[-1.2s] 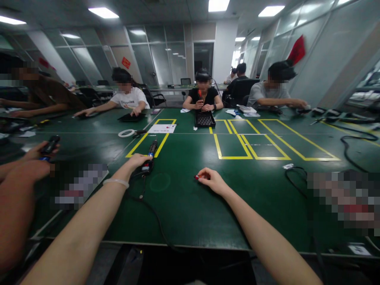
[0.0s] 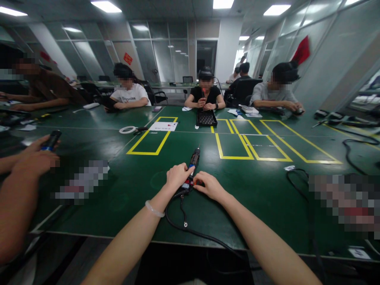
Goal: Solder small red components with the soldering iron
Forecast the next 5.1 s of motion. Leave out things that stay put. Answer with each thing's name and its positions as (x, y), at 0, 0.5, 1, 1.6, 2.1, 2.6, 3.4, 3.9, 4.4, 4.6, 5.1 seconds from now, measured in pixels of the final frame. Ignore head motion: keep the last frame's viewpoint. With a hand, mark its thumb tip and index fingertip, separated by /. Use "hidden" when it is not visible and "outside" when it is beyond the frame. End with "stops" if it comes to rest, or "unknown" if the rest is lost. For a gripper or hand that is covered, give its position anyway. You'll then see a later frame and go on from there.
black corded electric screwdriver: (192, 167) (193, 165) (192, 165) (174, 158) (144, 149) (143, 149) (140, 150) stops
small red component: (194, 184) (192, 183) hidden hidden hidden hidden (197, 178) (199, 175) stops
left hand: (194, 168)/(187, 172) (191, 172)/(195, 166) (195, 182)/(197, 170) (175, 172)/(178, 161) (147, 158)/(147, 150) (144, 158)/(139, 158) (201, 171)/(202, 166) (199, 176)/(200, 173) stops
right hand: (195, 187)/(194, 186) (195, 184)/(193, 186) (199, 182)/(193, 181) (203, 179)/(199, 175) (203, 180)/(199, 178) (202, 181)/(199, 178) (199, 178)/(198, 174) (201, 173)/(201, 176) stops

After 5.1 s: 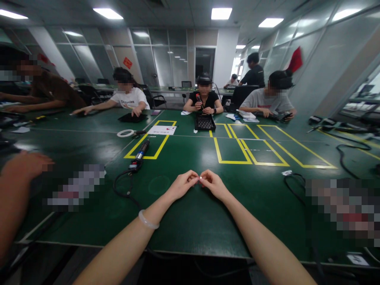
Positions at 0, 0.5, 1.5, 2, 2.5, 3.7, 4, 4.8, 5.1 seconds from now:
black corded electric screwdriver: (140, 155) (140, 155) (140, 155) (142, 152) (143, 155) (191, 169) (192, 168) (191, 165) (180, 163)
small red component: (199, 180) (200, 180) (198, 180) (198, 180) (197, 181) (192, 185) hidden hidden hidden
left hand: (198, 179)/(199, 179) (199, 181)/(199, 179) (195, 176)/(197, 175) (146, 155)/(142, 152) (146, 157)/(140, 157) (193, 173)/(194, 167) (197, 180)/(197, 171) (189, 185)/(193, 170) (178, 180)/(182, 166)
right hand: (200, 180)/(201, 179) (201, 178)/(202, 180) (199, 181)/(200, 179) (200, 182)/(200, 180) (200, 184)/(200, 181) (195, 185)/(194, 187) (199, 184)/(196, 186) (202, 184)/(196, 182) (202, 183)/(197, 182)

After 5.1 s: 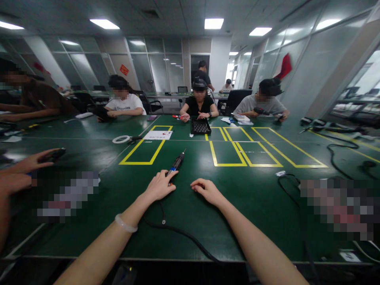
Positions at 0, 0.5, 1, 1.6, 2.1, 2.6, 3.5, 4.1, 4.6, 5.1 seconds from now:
black corded electric screwdriver: (174, 168) (145, 161) (137, 159) (136, 160) (134, 163) stops
left hand: (172, 185)/(177, 171) (146, 174)/(147, 164) (139, 171)/(140, 161) (137, 167)/(132, 169) (184, 173)/(185, 173) (193, 181)/(195, 179) (192, 187)/(193, 184) stops

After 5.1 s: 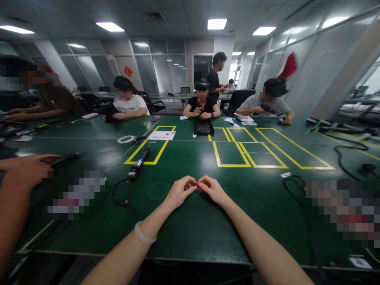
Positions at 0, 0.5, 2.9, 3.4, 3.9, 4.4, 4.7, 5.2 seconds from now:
black corded electric screwdriver: (140, 162) (140, 162) hidden (167, 170) (186, 173) stops
small red component: (198, 186) (199, 187) (196, 185) (197, 186) (195, 188) (192, 189) (190, 189) hidden
right hand: (198, 185)/(199, 186) (199, 185)/(199, 186) (199, 187)/(198, 185) (200, 189)/(198, 186) (199, 191)/(198, 188) (195, 193)/(193, 190) (193, 193)/(193, 191) (195, 190)/(191, 191)

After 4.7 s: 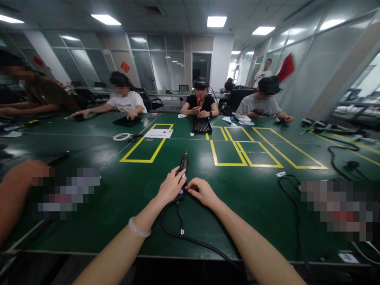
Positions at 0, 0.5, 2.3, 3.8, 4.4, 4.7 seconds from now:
black corded electric screwdriver: (182, 172) (183, 172) (137, 162) (135, 165) stops
left hand: (185, 177)/(185, 170) (186, 185)/(187, 175) (139, 174)/(139, 164) (188, 180)/(192, 175) (190, 186)/(191, 184) (189, 186)/(190, 185)
right hand: (189, 191)/(188, 190) (191, 189)/(187, 189) (196, 188)/(192, 188) (192, 187)/(191, 184) (193, 183)/(192, 182) (192, 187)/(192, 184)

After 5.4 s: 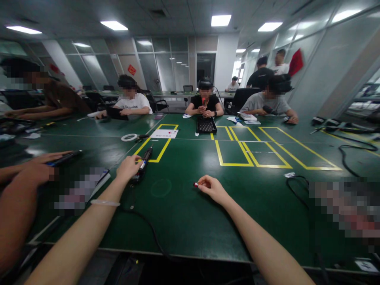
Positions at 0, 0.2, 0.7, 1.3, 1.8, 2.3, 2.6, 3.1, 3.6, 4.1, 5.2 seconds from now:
black corded electric screwdriver: (143, 164) (143, 164) (169, 170) (192, 176) (192, 175) (191, 175) (192, 174) (191, 174) (192, 174) (191, 174) (145, 163)
right hand: (198, 187)/(199, 185) (198, 187)/(199, 185) (198, 189)/(198, 186) (201, 193)/(200, 190) (197, 194)/(197, 192) (194, 195)/(194, 192) (192, 195)/(195, 192) (195, 194)/(197, 193) (194, 195)/(197, 194) (201, 190)/(197, 188) (203, 188)/(199, 188)

